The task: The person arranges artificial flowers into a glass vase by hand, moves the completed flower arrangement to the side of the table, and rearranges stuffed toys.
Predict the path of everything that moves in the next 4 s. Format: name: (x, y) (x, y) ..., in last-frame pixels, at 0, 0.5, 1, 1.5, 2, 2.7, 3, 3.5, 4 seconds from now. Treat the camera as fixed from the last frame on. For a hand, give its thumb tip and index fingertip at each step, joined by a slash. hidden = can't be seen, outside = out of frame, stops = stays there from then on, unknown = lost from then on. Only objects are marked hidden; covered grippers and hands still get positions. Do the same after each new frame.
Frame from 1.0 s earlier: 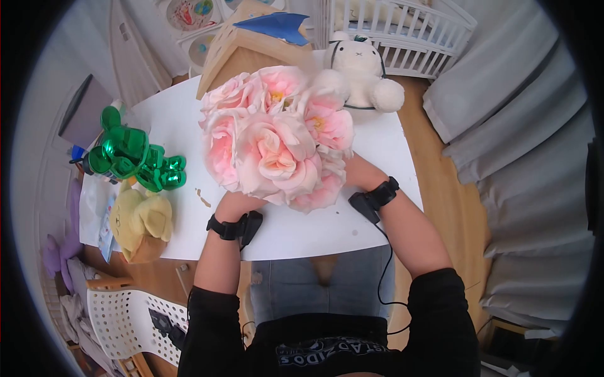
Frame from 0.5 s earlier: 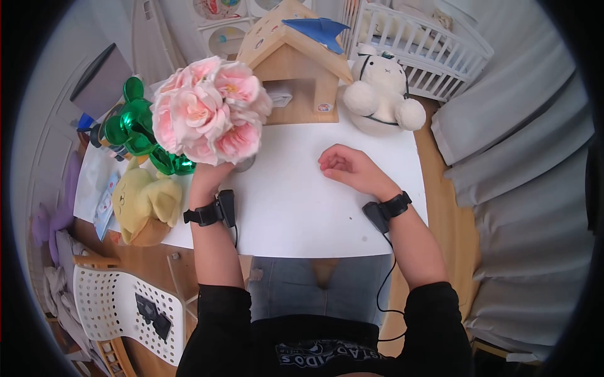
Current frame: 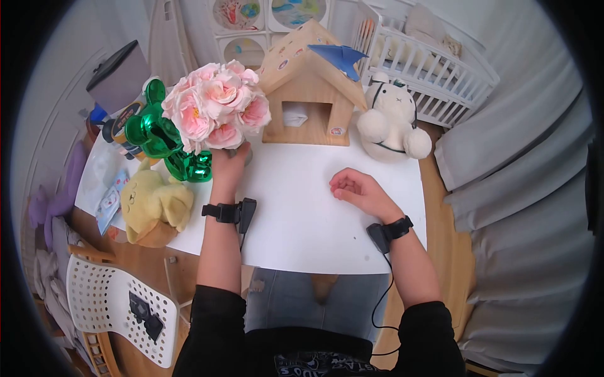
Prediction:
glass vase of pink flowers: (219, 111) (216, 97) (218, 89) stops
yellow plush dog: (154, 206) (154, 206) (154, 206) (154, 206) (161, 203) (215, 182) (248, 155) (250, 162) (254, 145)
left hand: (246, 144)/(230, 129) (242, 129)/(220, 121) (244, 142)/(222, 136) (125, 214)/(108, 202) (148, 208)/(126, 198) (201, 210)/(163, 176) (239, 183)/(208, 159) (252, 193)/(216, 168) (256, 173)/(218, 141)

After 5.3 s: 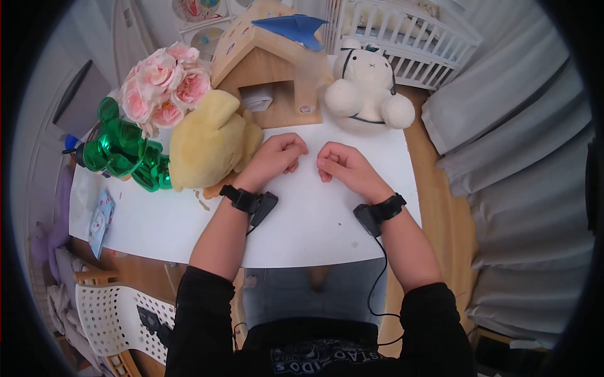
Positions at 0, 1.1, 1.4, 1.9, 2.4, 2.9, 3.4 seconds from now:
white plush bunny with green ribbon: (366, 89) (376, 101) (389, 107) (375, 122) (343, 123) (333, 121) (332, 120)
left hand: (303, 150)/(305, 156) (302, 154)/(303, 159) (303, 153)/(304, 160) (318, 182)/(314, 144) (313, 189)/(313, 151) (304, 179)/(308, 144) (302, 179)/(306, 148)
right hand: (319, 163)/(320, 167) (392, 115)/(388, 107) (396, 132)/(399, 114) (378, 155)/(378, 122) (374, 152)/(361, 130) (355, 154)/(346, 126) (384, 121)/(361, 114)

